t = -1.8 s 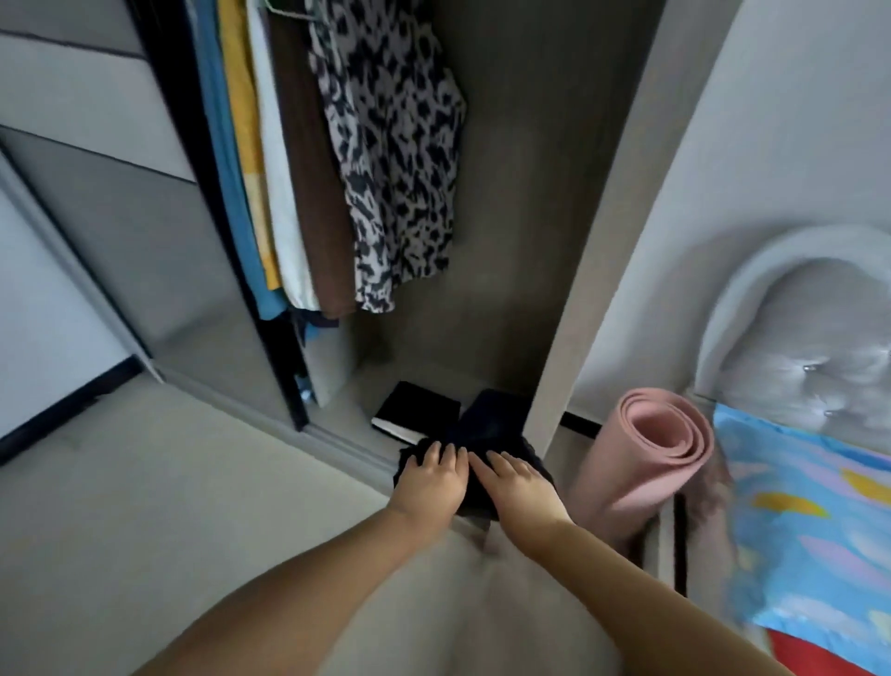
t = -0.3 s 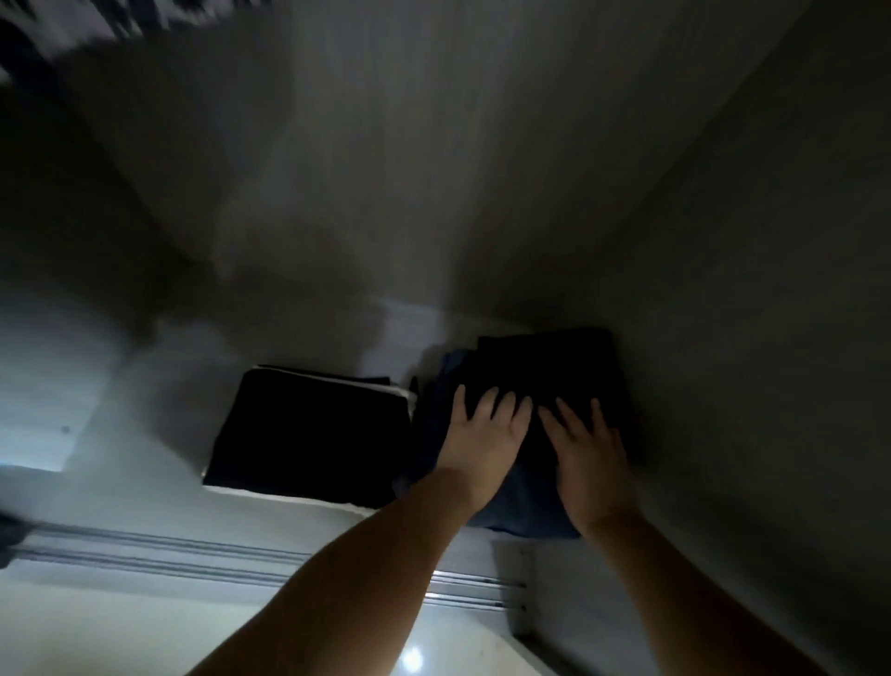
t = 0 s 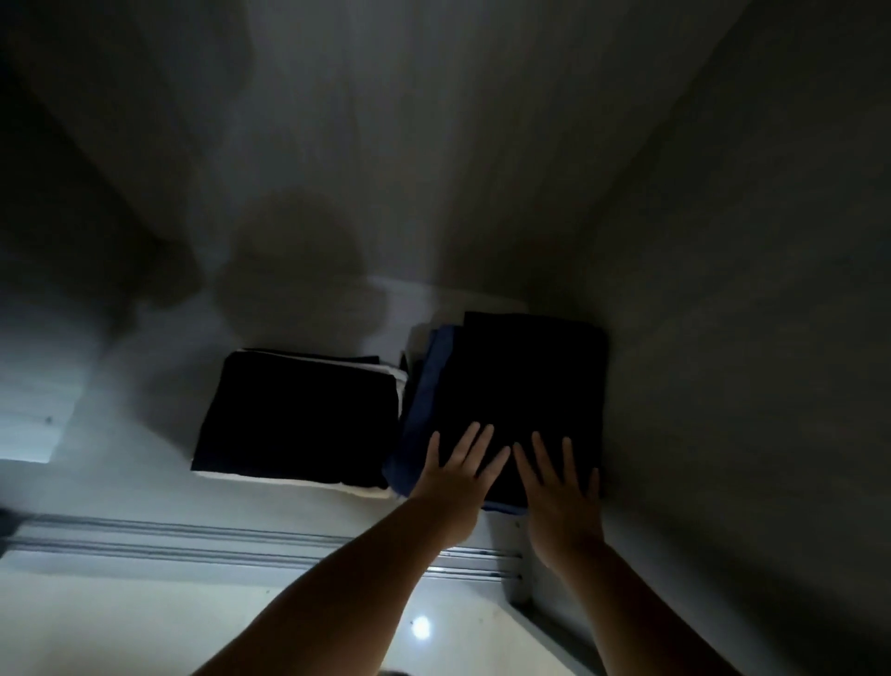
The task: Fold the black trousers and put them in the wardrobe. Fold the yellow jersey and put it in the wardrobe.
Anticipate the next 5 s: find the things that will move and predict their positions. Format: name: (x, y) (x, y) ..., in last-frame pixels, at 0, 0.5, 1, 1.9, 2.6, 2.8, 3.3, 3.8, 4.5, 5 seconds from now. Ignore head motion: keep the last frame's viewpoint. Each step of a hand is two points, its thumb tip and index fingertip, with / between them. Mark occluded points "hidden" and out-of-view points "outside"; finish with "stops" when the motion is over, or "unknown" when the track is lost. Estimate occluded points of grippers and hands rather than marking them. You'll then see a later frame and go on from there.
left hand: (466, 500)/(503, 441) (678, 368)/(604, 342) unknown
right hand: (532, 504)/(520, 440) (785, 459)/(716, 424) unknown

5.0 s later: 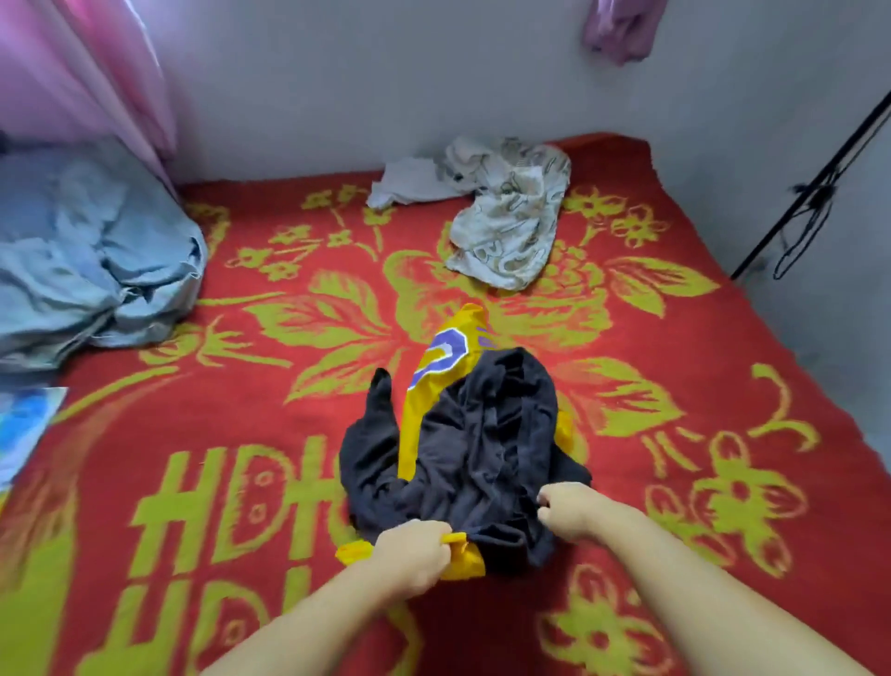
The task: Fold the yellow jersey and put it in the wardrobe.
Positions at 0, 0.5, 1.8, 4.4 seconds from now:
yellow Lakers jersey: (432, 397) (284, 612) (524, 335) hidden
black T-shirt: (473, 453) outside outside outside
left hand: (435, 543)/(440, 551) (313, 210)/(323, 242) (319, 136)/(371, 195) unknown
right hand: (542, 506)/(543, 503) (297, 284)/(318, 315) unknown

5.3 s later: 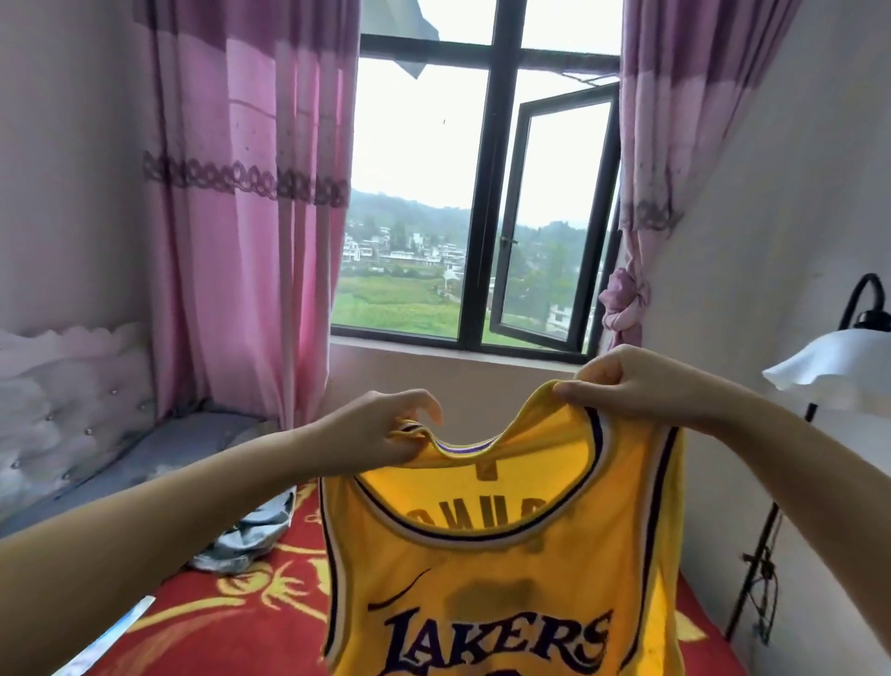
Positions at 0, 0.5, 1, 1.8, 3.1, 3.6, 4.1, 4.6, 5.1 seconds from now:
yellow Lakers jersey: (501, 571) (491, 567) (460, 551) (442, 536) (116, 554) outside outside outside outside
left hand: (426, 442)/(441, 428) (379, 395)/(376, 413) (375, 350)/(378, 368) (439, 410)/(445, 301) (69, 577)/(34, 574) outside outside outside outside
right hand: (558, 387)/(574, 415) (627, 431)/(594, 411) (565, 374)/(572, 398) (461, 372)/(438, 382) (184, 527)/(168, 532) outside outside outside outside

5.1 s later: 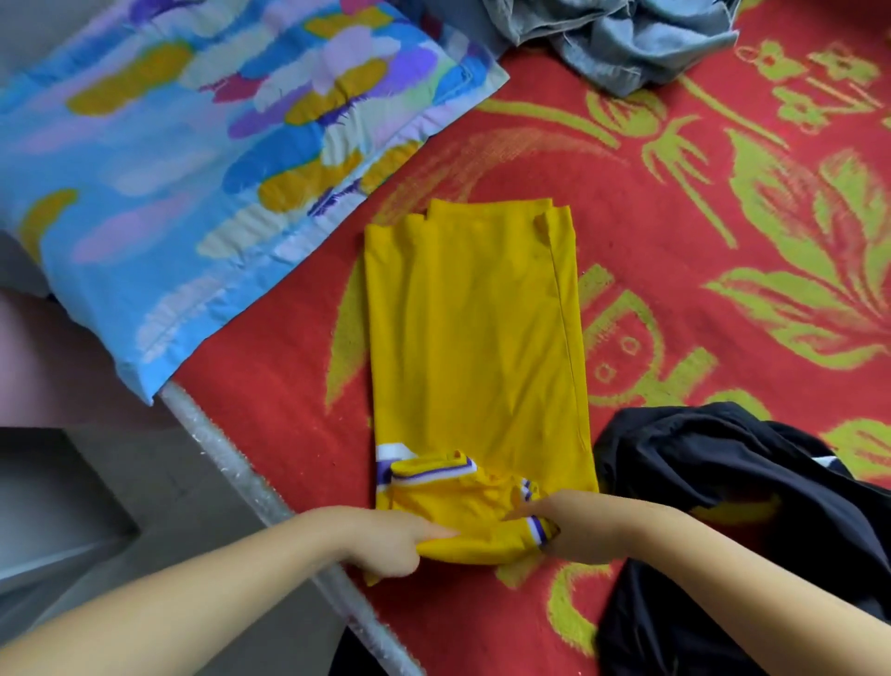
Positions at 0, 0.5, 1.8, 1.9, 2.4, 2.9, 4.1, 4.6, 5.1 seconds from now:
yellow Lakers jersey: (477, 383) (460, 343) (467, 355) (460, 332) (447, 310) (444, 300) hidden hidden hidden
left hand: (402, 549)/(448, 530) (398, 355)/(395, 330) (374, 437)/(389, 441) (382, 373)/(382, 370) (441, 418)/(445, 347) (404, 377)/(451, 333) unknown
right hand: (548, 537)/(503, 519) (536, 351)/(533, 325) (584, 418)/(543, 421) (574, 358)/(548, 357) (508, 407)/(486, 338) (530, 360)/(491, 320) outside unknown

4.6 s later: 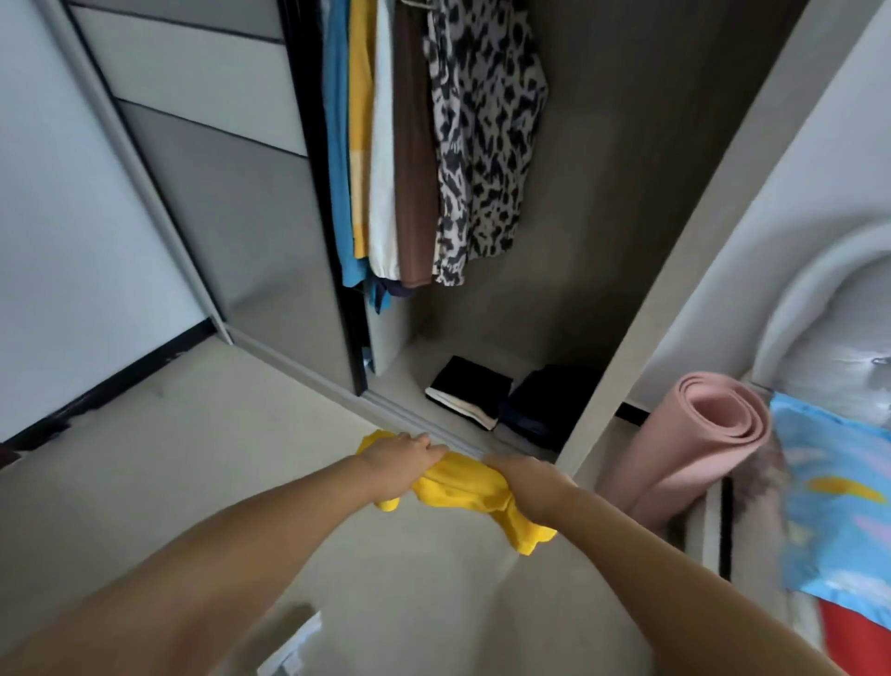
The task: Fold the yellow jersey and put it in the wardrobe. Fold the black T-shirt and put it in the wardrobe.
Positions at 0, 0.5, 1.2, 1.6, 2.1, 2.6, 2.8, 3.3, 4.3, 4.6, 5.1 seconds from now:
yellow Lakers jersey: (459, 485) (451, 294) (464, 265) (474, 311) (474, 313) (474, 313) (474, 313) hidden hidden hidden hidden
left hand: (388, 478)/(443, 440) (399, 371)/(437, 350) (442, 331)/(460, 327) (462, 352)/(479, 349) (449, 385)/(468, 373) (505, 310)/(509, 314) (529, 291)/(532, 297) (611, 405)/(609, 409) outside unknown
right hand: (505, 481)/(477, 449) (492, 366)/(468, 347) (490, 343)/(483, 332) (501, 366)/(495, 351) (478, 396)/(483, 385) (521, 326)/(528, 328) (541, 317)/(544, 326) (633, 458)/(628, 479) unknown

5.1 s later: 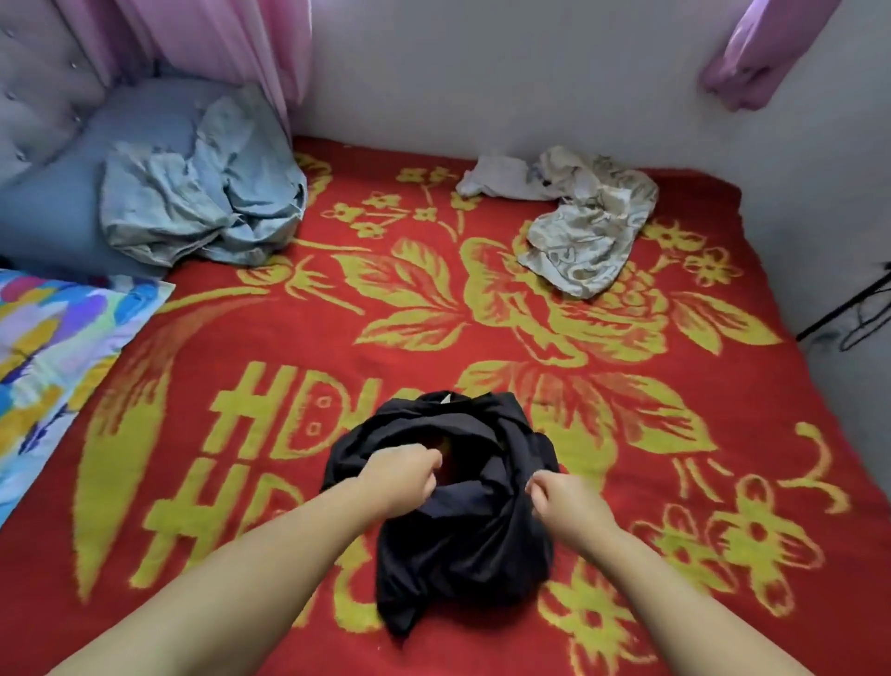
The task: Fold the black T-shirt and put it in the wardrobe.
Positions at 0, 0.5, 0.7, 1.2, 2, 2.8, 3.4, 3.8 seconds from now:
black T-shirt: (459, 509) (471, 516) (465, 497) (488, 283) hidden hidden hidden hidden
left hand: (430, 463)/(429, 467) (404, 424)/(408, 409) (405, 402)/(401, 400) (359, 82)/(331, 56) unknown
right hand: (536, 480)/(532, 497) (483, 416)/(484, 407) (497, 395)/(506, 392) (642, 120)/(697, 110) unknown

